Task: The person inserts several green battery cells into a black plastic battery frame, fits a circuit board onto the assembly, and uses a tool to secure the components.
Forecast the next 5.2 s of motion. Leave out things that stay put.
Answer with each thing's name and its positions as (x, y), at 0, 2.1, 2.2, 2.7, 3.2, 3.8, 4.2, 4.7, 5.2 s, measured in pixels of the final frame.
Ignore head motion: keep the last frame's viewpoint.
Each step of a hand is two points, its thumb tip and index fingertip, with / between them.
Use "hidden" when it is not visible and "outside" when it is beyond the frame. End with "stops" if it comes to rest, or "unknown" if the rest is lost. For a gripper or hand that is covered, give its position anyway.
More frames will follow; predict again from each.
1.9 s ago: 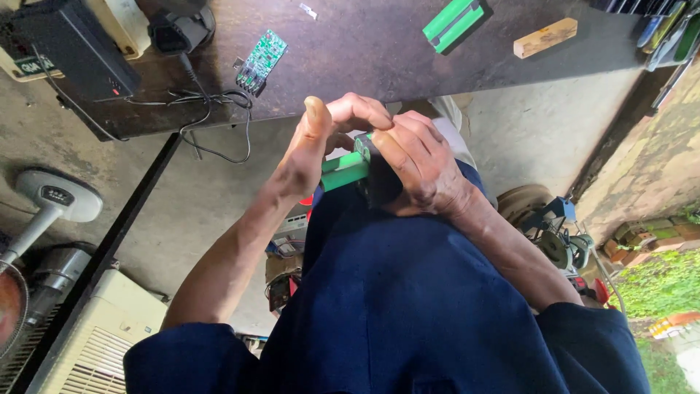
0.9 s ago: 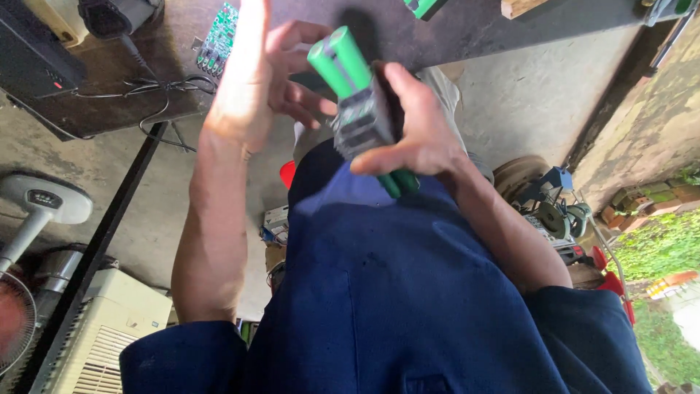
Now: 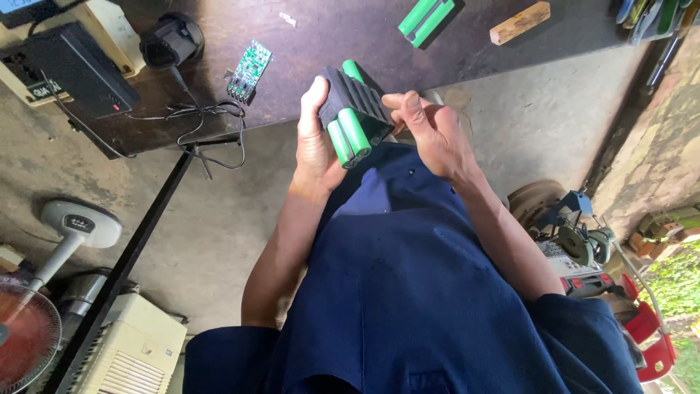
black plastic battery frame: (354, 106) (360, 72) (360, 73) (360, 76) (352, 69) (328, 50) (321, 37) stops
green battery cell pair: (349, 137) (332, 59) (336, 64) (347, 76) (348, 73) (338, 64) (332, 58) stops
green battery cell pair: (354, 72) hidden outside outside outside stops
left hand: (335, 75)/(358, 77) (397, 95)/(331, 35) (394, 94)/(340, 41) (383, 111)/(339, 39) (343, 96)/(311, 38) (334, 75)/(318, 62) (333, 77)/(316, 57) (332, 73)/(311, 50) (337, 77)/(313, 58)

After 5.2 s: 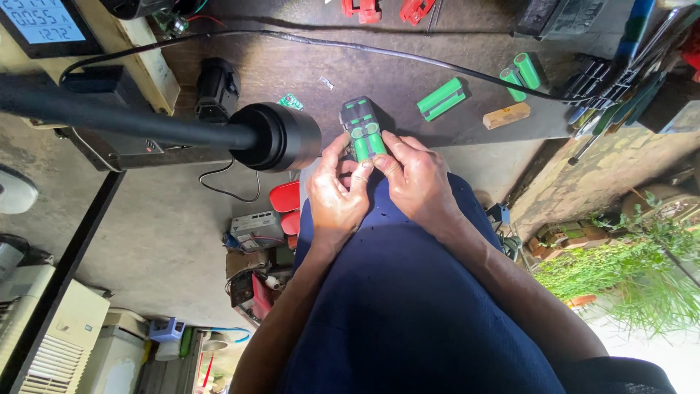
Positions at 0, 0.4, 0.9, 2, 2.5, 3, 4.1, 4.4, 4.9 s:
black plastic battery frame: (361, 124) (362, 120) (363, 118) (348, 137) (344, 115) (345, 122) (361, 120) (365, 121) (367, 141)
left hand: (368, 162)/(347, 138) (372, 157)/(353, 132) (372, 151)/(353, 130) (359, 156)/(346, 124) (358, 159)/(347, 132) (352, 149)/(343, 128) (361, 146)/(343, 120) (361, 146)/(344, 120) (375, 172)/(343, 121)
right hand: (375, 156)/(381, 132) (374, 153)/(380, 129) (375, 151)/(382, 130) (356, 80)/(362, 103) (359, 79)/(352, 108) (363, 75)/(360, 100) (376, 141)/(376, 133) (376, 141)/(376, 132) (397, 141)/(387, 139)

